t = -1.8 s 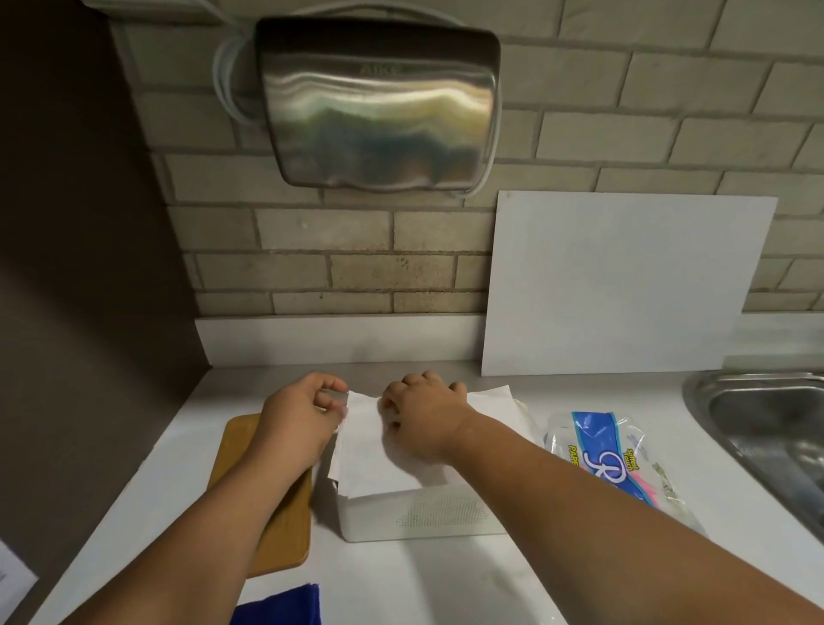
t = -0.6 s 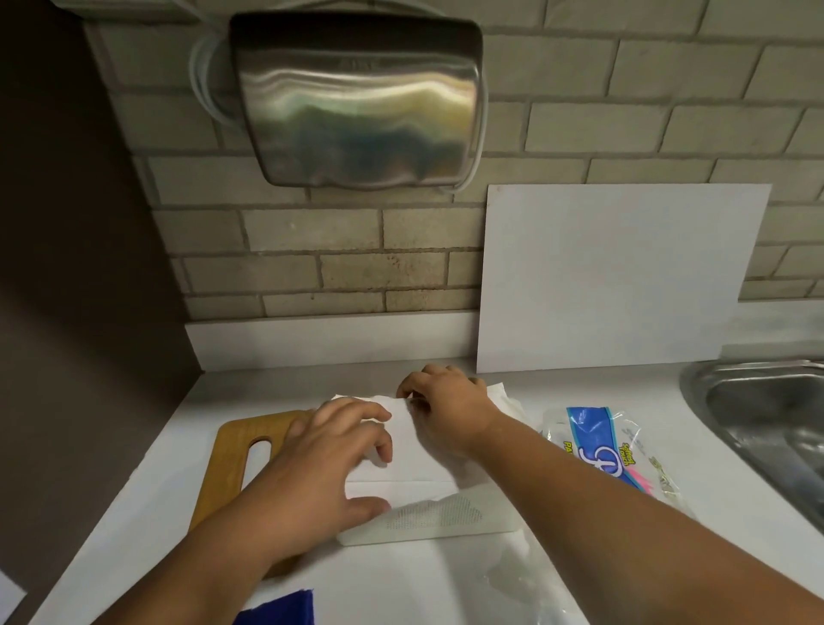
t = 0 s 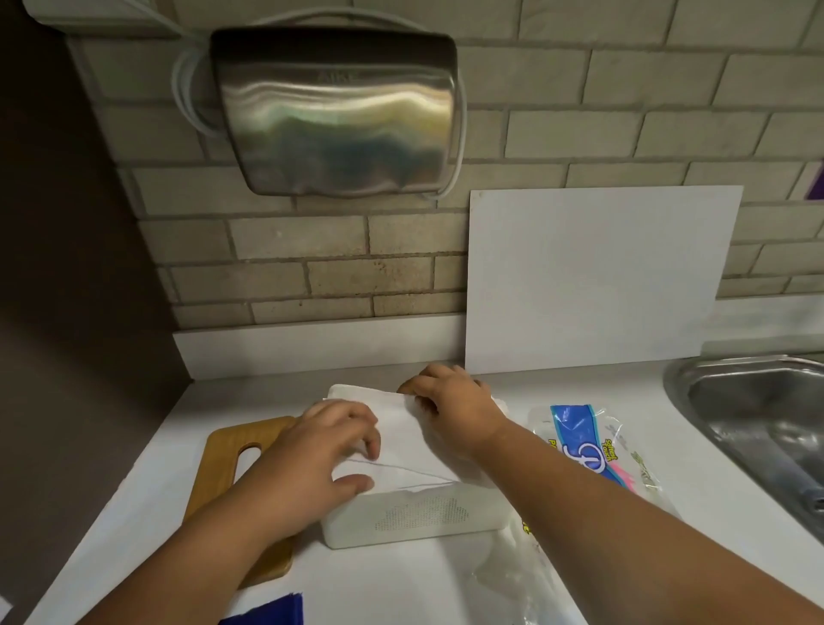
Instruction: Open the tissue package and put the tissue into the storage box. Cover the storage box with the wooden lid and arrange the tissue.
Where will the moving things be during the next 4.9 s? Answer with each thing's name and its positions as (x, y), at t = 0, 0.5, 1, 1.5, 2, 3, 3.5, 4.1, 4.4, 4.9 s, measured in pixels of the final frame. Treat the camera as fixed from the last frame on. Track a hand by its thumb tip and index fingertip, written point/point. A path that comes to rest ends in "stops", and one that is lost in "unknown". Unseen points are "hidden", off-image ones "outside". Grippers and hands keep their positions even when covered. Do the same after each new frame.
stack of white tissues: (406, 445) (411, 442) (416, 441) (407, 447) (411, 449) (440, 432) (453, 451) stops
slotted wooden lid: (236, 483) (236, 483) (236, 483) (236, 483) (236, 483) (234, 493) (368, 403) (440, 439) (435, 445) (438, 462)
left hand: (383, 473)/(380, 455) (373, 397)/(374, 362) (335, 393)/(336, 401) (374, 451)/(383, 412) (355, 480)/(369, 420) (293, 493)/(254, 481) (375, 473)/(381, 395) (410, 489)/(428, 424) (411, 493)/(425, 431) (411, 523)/(434, 453)
right hand: (412, 396)/(392, 392) (491, 396)/(484, 371) (497, 384)/(484, 371) (445, 453)/(430, 411) (467, 474)/(458, 411) (358, 473)/(329, 456) (513, 327)/(491, 332) (506, 429)/(506, 399) (504, 427)/(503, 406) (519, 468)/(519, 436)

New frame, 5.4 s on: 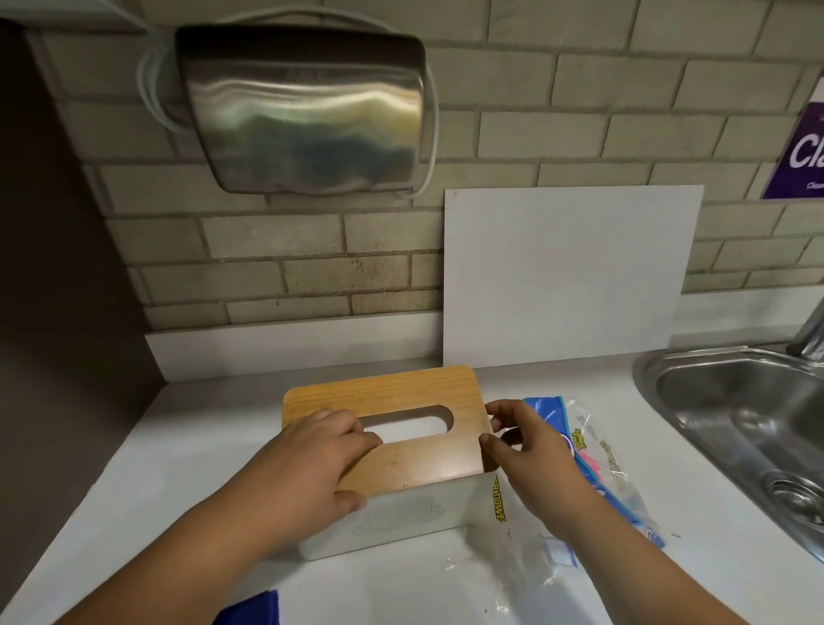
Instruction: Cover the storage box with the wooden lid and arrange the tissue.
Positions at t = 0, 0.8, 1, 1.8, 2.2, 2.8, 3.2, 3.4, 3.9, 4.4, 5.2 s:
stack of white tissues: (409, 429) (409, 429) (409, 429) (409, 429) (409, 429) (409, 429) (409, 429) (409, 429) (409, 429) (409, 429) (357, 458)
slotted wooden lid: (389, 429) (382, 438) (376, 440) (375, 467) (375, 470) (374, 473) (370, 481) (372, 484) (365, 493) (378, 482) (383, 461)
white storage box: (397, 517) (397, 517) (397, 517) (383, 544) (382, 551) (380, 555) (379, 559) (380, 559) (375, 570) (383, 559) (389, 539)
left hand: (383, 487)/(398, 421) (364, 410)/(368, 384) (334, 398)/(336, 385) (376, 409)/(331, 419) (361, 405)/(321, 428) (359, 402)/(324, 428) (355, 414)/(317, 433) (354, 416)/(339, 430) (350, 420)/(353, 411) (377, 475)/(346, 401) (385, 466)/(364, 488)
right hand: (482, 433)/(481, 411) (428, 412)/(440, 361) (428, 421)/(443, 363) (410, 436)/(427, 393) (446, 421)/(463, 418) (441, 409)/(465, 430) (449, 425)/(451, 392) (432, 435)/(425, 388) (414, 439)/(416, 401) (405, 447)/(429, 398) (401, 456)/(408, 469)

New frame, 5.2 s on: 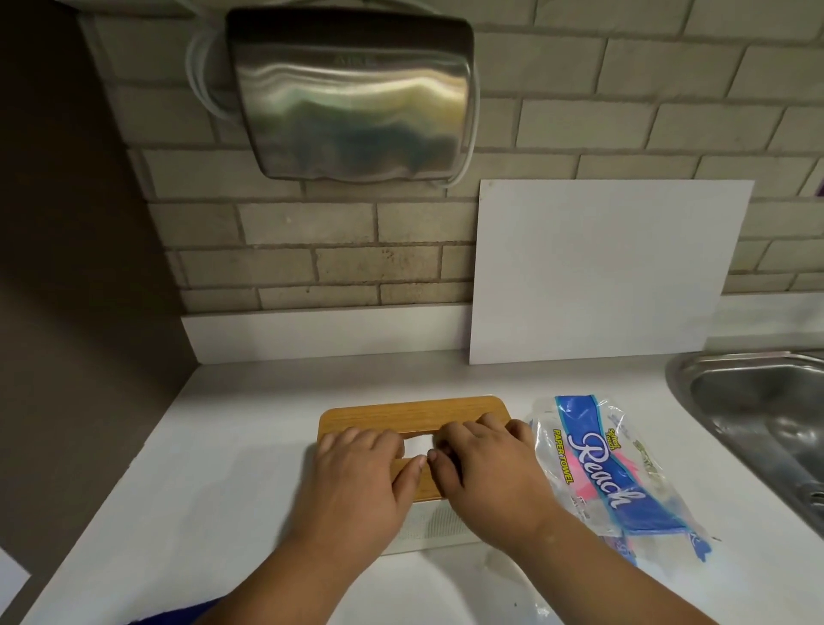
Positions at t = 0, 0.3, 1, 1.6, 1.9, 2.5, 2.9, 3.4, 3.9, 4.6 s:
stack of white tissues: (417, 446) (418, 446) (418, 449) (417, 448) (418, 448) (422, 450) (425, 453) (428, 448) (435, 446) (430, 433)
left hand: (420, 456)/(397, 476) (421, 456)/(398, 474) (402, 442)/(410, 424) (406, 444)/(410, 442) (411, 440)/(428, 420) (412, 436)/(408, 445) (413, 451)/(407, 454) (404, 448)/(396, 455) (431, 449)/(420, 449) (394, 438)/(369, 436)
right hand: (435, 447)/(441, 460) (433, 449)/(435, 460) (440, 427)/(435, 432) (423, 434)/(420, 440) (425, 441)/(424, 448) (421, 439)/(415, 431) (416, 444)/(413, 437) (435, 439)/(433, 438) (447, 427)/(436, 424) (469, 409)/(470, 412)

